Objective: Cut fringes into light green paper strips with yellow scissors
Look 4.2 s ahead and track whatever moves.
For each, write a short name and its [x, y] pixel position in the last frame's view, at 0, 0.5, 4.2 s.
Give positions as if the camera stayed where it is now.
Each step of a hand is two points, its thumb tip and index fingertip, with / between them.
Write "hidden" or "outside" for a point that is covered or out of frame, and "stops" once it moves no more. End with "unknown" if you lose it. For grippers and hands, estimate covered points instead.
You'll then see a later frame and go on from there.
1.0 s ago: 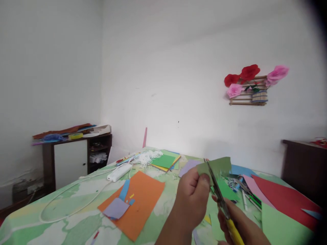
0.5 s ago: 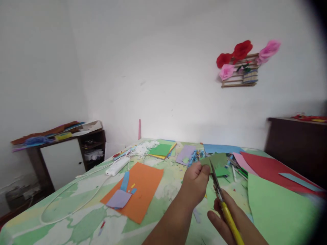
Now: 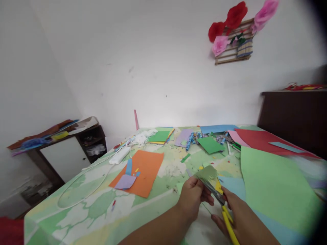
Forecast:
yellow-handled scissors: [222, 202] [224, 205] [227, 214]
light green paper strip: [207, 174] [206, 178] [208, 183]
left hand: [207, 176]/[206, 186] [209, 182]/[206, 192] [209, 185]/[208, 205]
right hand: [216, 211]/[218, 191] [221, 216]/[220, 192] [220, 236]/[218, 201]

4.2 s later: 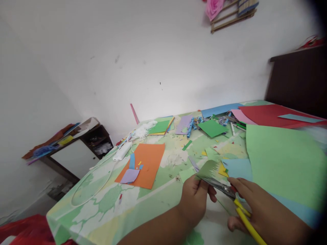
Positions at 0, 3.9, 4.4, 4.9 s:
light green paper strip: [209, 170] [202, 166] [209, 172] [209, 170]
left hand: [209, 173]/[211, 192] [202, 173]/[203, 183] [208, 178]/[203, 192] [207, 179]/[207, 190]

